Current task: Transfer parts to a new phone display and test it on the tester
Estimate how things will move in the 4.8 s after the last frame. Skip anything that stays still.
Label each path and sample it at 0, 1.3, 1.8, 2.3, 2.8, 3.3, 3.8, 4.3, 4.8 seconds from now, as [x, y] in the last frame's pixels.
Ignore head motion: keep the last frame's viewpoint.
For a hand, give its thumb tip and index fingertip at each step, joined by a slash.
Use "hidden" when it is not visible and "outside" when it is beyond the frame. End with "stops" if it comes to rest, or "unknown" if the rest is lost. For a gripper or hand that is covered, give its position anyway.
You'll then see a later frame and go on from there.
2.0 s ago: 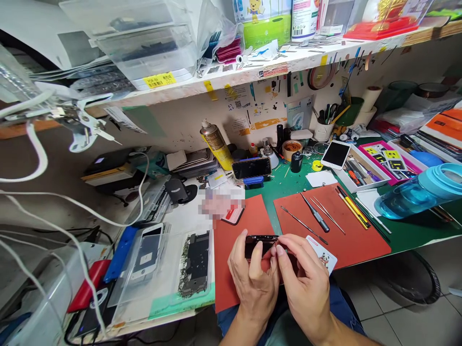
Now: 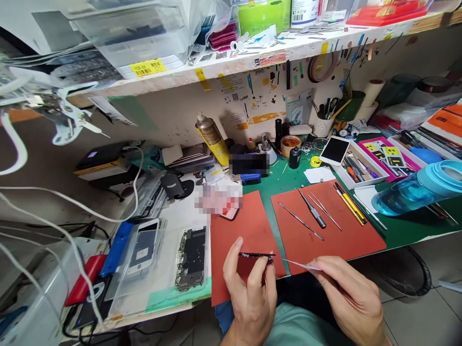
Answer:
black phone display: [256, 256] [261, 249] [261, 247] [262, 247] [262, 246] [260, 238] [263, 223] [262, 244] [268, 245]
metal display backplate: hidden [258, 253] [258, 252] [259, 252] [258, 251] [250, 248] [256, 228] [257, 246] [257, 251]
white plastic card with cartoon: [303, 265] [290, 258] [286, 256] [284, 255] [284, 254] [297, 246] [312, 240] [314, 246] [314, 246]
left hand: [262, 260]/[266, 258] [268, 261]/[276, 266] [269, 260]/[274, 263] [270, 260]/[273, 258] [269, 259]/[272, 256] [266, 247]/[262, 236] [268, 233]/[252, 207] [273, 224]/[256, 205] [261, 229]/[261, 205]
right hand: [319, 272]/[308, 269] [317, 272]/[293, 257] [313, 265]/[291, 258] [313, 263]/[288, 256] [307, 263]/[287, 254] [314, 254]/[301, 246] [311, 237]/[312, 225] [266, 260]/[268, 233] [272, 260]/[272, 235]

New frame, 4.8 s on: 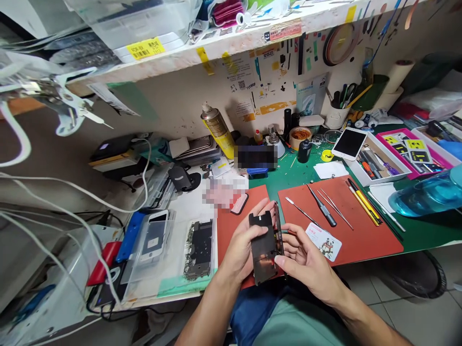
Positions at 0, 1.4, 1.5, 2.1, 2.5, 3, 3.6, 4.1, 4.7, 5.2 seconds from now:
black phone display: [274, 242] [296, 245] [296, 245] [299, 249] [311, 264] [299, 281] [278, 260] [275, 269] stops
metal display backplate: [263, 247] [253, 253] [253, 254] [234, 251] [238, 253] [240, 259] [237, 285] [244, 288] [245, 288] [238, 297]
left hand: [268, 226]/[268, 200] [241, 221]/[244, 202] [239, 221]/[243, 203] [190, 227]/[233, 207] [200, 218]/[241, 207] [217, 212]/[254, 211] [257, 235]/[268, 239] [275, 235]/[274, 223] [274, 228]/[275, 230] [263, 234]/[262, 255]
right hand: [279, 258]/[279, 232] [280, 275]/[296, 231] [279, 275]/[297, 230] [285, 283]/[299, 237] [296, 298]/[303, 247] [288, 305]/[287, 253] [303, 272]/[273, 256] [299, 282]/[269, 266] [297, 277]/[269, 263] [301, 275]/[271, 263]

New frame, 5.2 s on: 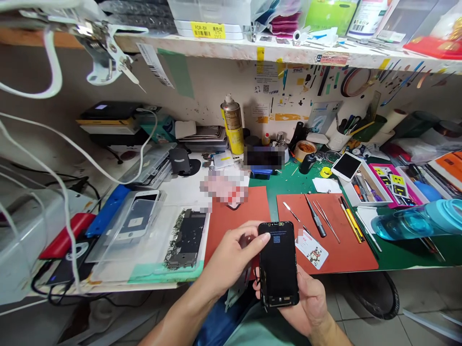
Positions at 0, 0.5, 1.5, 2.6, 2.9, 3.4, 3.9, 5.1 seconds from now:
black phone display: [278, 263] [285, 262] [284, 275] [280, 268] [259, 244] [249, 244] stops
metal display backplate: [238, 286] hidden hidden [236, 298] [207, 295] [205, 323] [208, 332] [214, 335]
left hand: [270, 230]/[263, 250] [274, 256]/[272, 274] [281, 254]/[275, 274] [267, 238]/[264, 241] [172, 230]/[225, 224] [185, 255]/[233, 229] [203, 244]/[240, 231] [216, 238]/[243, 233]
right hand: [298, 274]/[267, 260] [295, 258]/[293, 244] [306, 253]/[294, 246] [295, 250]/[284, 252] [264, 227]/[264, 229] [222, 281]/[215, 276] [241, 276]/[227, 269] [241, 273]/[231, 276]

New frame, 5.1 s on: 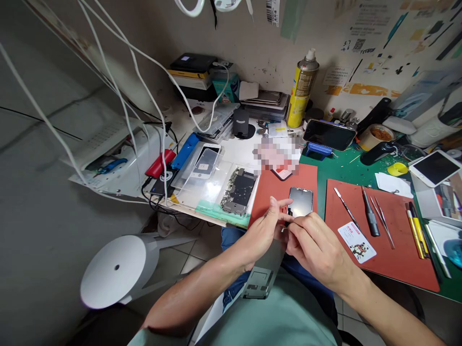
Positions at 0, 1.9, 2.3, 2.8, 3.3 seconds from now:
metal display backplate: [265, 268] hidden [243, 246] [236, 224] [234, 215]
right hand: [292, 233]/[284, 231] [274, 241]/[265, 246] [271, 239]/[268, 249] [277, 244]/[279, 260] [288, 257]/[287, 267]

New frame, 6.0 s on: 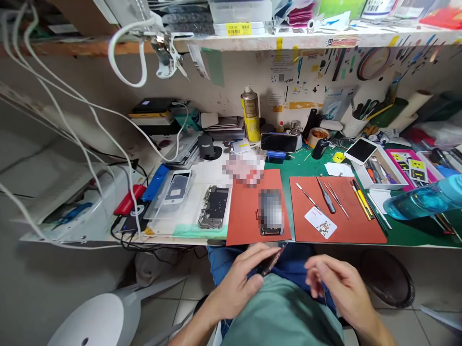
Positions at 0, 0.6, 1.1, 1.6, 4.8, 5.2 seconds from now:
metal display backplate: [270, 261] [250, 273] [250, 264] [251, 255] [238, 228] [231, 228]
left hand: [262, 276]/[281, 251] [259, 302]/[252, 248] [258, 291]/[249, 243] [259, 282]/[249, 237] [267, 262]/[264, 278] [221, 257]/[231, 271]
right hand: [317, 264]/[306, 271] [275, 264]/[274, 280] [272, 270]/[270, 281] [273, 253]/[268, 263] [255, 254]/[251, 271] [248, 253]/[245, 270]

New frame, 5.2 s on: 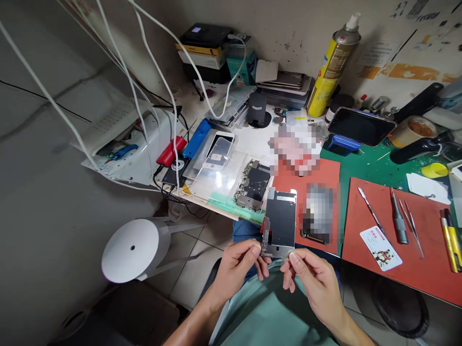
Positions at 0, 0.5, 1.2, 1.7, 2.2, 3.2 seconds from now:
metal display backplate: [279, 223] [277, 220] [277, 227] [273, 206] [246, 183] [249, 183]
left hand: [260, 248]/[265, 264] [262, 248]/[265, 263] [259, 249]/[259, 267] [240, 234]/[241, 254] [228, 231]/[235, 246] [197, 214]/[210, 197]
right hand: [292, 257]/[282, 271] [290, 252]/[282, 264] [290, 248]/[284, 246] [282, 227]/[279, 229] [254, 192]/[258, 200] [270, 241]/[267, 244]

